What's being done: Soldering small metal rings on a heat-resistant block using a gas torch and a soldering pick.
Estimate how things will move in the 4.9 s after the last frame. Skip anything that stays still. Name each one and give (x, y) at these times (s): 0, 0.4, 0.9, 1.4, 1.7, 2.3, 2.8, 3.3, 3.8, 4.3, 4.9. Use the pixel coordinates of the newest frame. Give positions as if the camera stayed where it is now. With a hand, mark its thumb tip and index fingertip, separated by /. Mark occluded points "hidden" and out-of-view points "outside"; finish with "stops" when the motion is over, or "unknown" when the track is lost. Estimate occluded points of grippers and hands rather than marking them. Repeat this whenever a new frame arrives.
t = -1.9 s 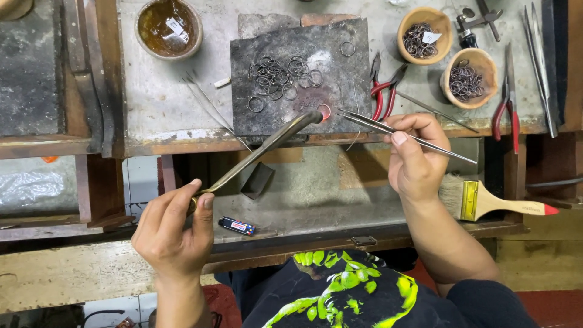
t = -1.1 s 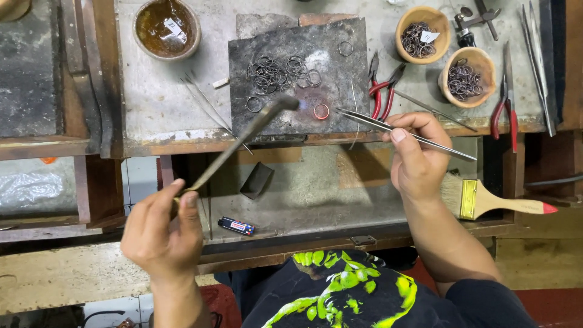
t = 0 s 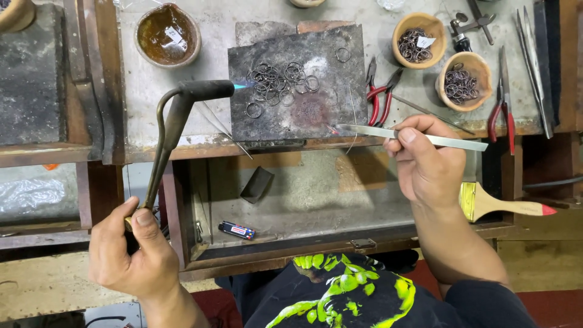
gas torch: (165, 148) (168, 150) (171, 149) (175, 151) (182, 151) (198, 152) (220, 157) (217, 157) stops
steel tweezers: (410, 137) (426, 107) (407, 103) (398, 105) (397, 108) (377, 175) (404, 133) (405, 133) (380, 175) (390, 144) (372, 184)
small metal ring: (312, 83) (312, 83) (312, 83) (312, 83) (312, 83) (330, 121) (320, 121) (320, 121) (320, 121) (314, 123) (319, 127)
left hand: (140, 212)/(132, 201) (141, 214)/(134, 201) (142, 212)/(135, 201) (145, 212)/(138, 202) (150, 211)/(143, 200) (162, 208)/(153, 197) (178, 208)/(170, 197) (173, 210)/(166, 199) stops
right hand: (405, 131)/(399, 130) (406, 96)/(407, 95) (390, 96)/(391, 90) (380, 93)/(377, 91) (374, 100)/(374, 93) (357, 165)/(365, 164) (380, 131)/(383, 123) (377, 127)/(379, 121) (362, 174)/(366, 166) (368, 139)/(372, 133) (354, 180)/(357, 175)

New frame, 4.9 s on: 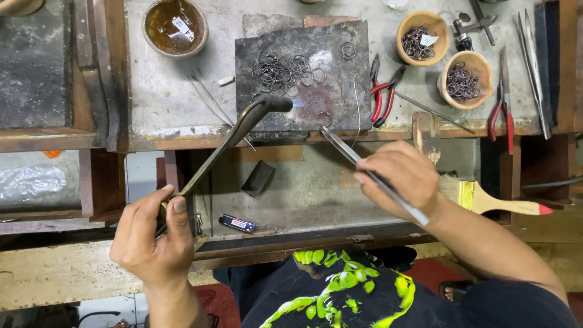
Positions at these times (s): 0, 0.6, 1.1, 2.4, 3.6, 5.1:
gas torch: (221, 149) (218, 151) (226, 150) (258, 148) (272, 158) (253, 163)
steel tweezers: (374, 176) (399, 115) (427, 123) (425, 148) (418, 140) (429, 136)
thin solder wire: (358, 113) (358, 113) (358, 113) (358, 113) (358, 113) (379, 127)
left hand: (175, 198)/(169, 189) (171, 202)/(165, 193) (181, 197)/(174, 188) (208, 189)/(199, 181) (232, 206)/(219, 199) (213, 215)/(201, 210)
right hand: (357, 172)/(359, 166) (372, 116)/(371, 110) (400, 114)/(394, 106) (411, 143)/(413, 137) (408, 132)/(409, 125) (421, 134)/(420, 127)

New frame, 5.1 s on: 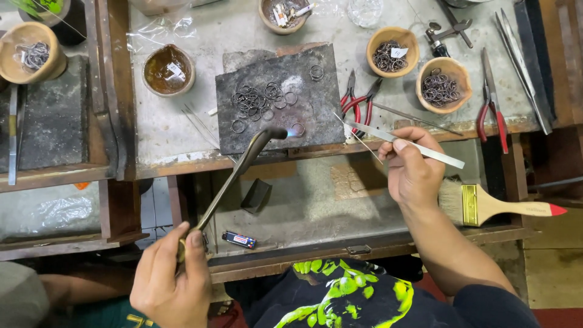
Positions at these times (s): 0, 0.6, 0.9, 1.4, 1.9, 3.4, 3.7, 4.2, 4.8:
gas torch: (230, 182) (238, 178) (245, 177) (248, 177) (246, 173) (238, 173) (246, 168) (233, 171) (228, 158)
steel tweezers: (404, 144) (403, 147) (406, 147) (408, 147) (406, 147) (391, 155) (388, 155) (381, 160) (366, 168)
thin solder wire: (359, 139) (358, 141) (362, 140) (364, 139) (363, 139) (345, 151) (342, 152) (334, 151) (317, 161)
left hand: (192, 231)/(185, 226) (203, 235)/(192, 229) (203, 235)/(195, 229) (247, 171)/(234, 174) (205, 230)/(196, 224) (201, 224)/(190, 218) (208, 214)/(197, 207) (200, 212)/(192, 210) (198, 199)/(189, 196)
right hand: (397, 142)/(395, 136) (396, 145)/(394, 139) (400, 145)/(399, 139) (403, 145)/(404, 135) (401, 145)/(400, 140) (384, 152)/(380, 148) (380, 154)/(378, 148) (370, 156)/(367, 154) (355, 166)/(352, 162)

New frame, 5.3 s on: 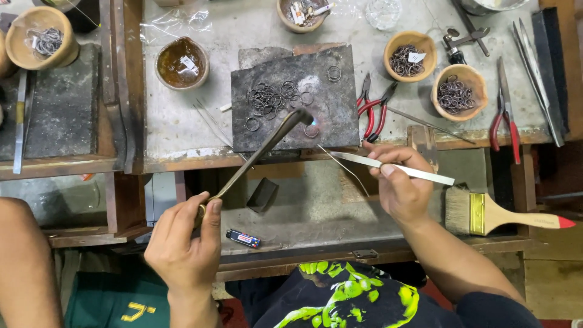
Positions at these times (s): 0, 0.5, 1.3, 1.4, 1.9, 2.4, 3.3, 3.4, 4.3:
gas torch: (253, 159) (256, 170) (258, 165) (257, 159) (256, 173) (244, 164) (256, 160) (256, 165) (254, 175)
left hand: (216, 200)/(205, 197) (215, 214)/(205, 209) (220, 209)/(210, 203) (217, 203)/(207, 199) (215, 218)/(207, 211) (205, 209)/(197, 204) (216, 205)/(209, 198) (215, 209)/(208, 201) (213, 220)/(202, 214)

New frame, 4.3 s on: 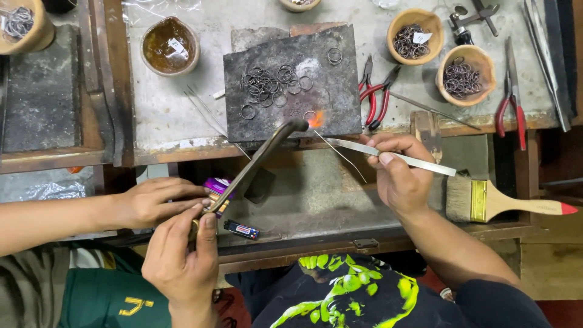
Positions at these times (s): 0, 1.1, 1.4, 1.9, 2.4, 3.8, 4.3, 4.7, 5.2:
gas torch: (251, 166) (231, 162) (236, 165) (241, 163) (257, 152) (242, 162) (244, 161) stops
left hand: (209, 214)/(197, 208) (192, 218)/(183, 208) (196, 217)/(188, 207) (198, 212)/(189, 202) (217, 196)/(206, 188) (203, 210)/(193, 200) (204, 211)/(195, 201) (209, 209)/(199, 200) (209, 208)/(197, 199)

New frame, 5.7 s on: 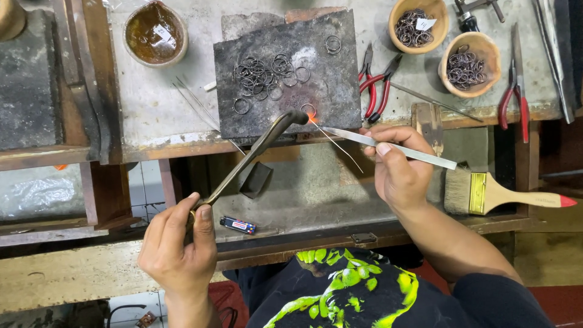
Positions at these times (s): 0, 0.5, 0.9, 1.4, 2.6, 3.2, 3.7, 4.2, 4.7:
gas torch: (246, 159) (226, 157) (227, 156) (213, 158) (246, 162) (247, 161) (244, 161) (249, 160) (249, 160)
steel tweezers: (389, 147) (394, 145) (398, 139) (395, 144) (376, 148) stops
thin solder wire: (338, 146) (345, 142) (350, 122) (344, 115) stops
left hand: (205, 206)/(194, 197) (189, 211)/(180, 200) (192, 211)/(180, 199) (178, 216)/(171, 204) (199, 211)/(188, 201) (200, 209)/(189, 199) (196, 210)/(187, 200) (201, 208)/(192, 198) (200, 207)/(192, 198)
right hand: (381, 146)/(379, 141) (388, 144)/(385, 139) (391, 135)/(392, 126) (396, 145)/(390, 133) (374, 148)/(377, 141) stops

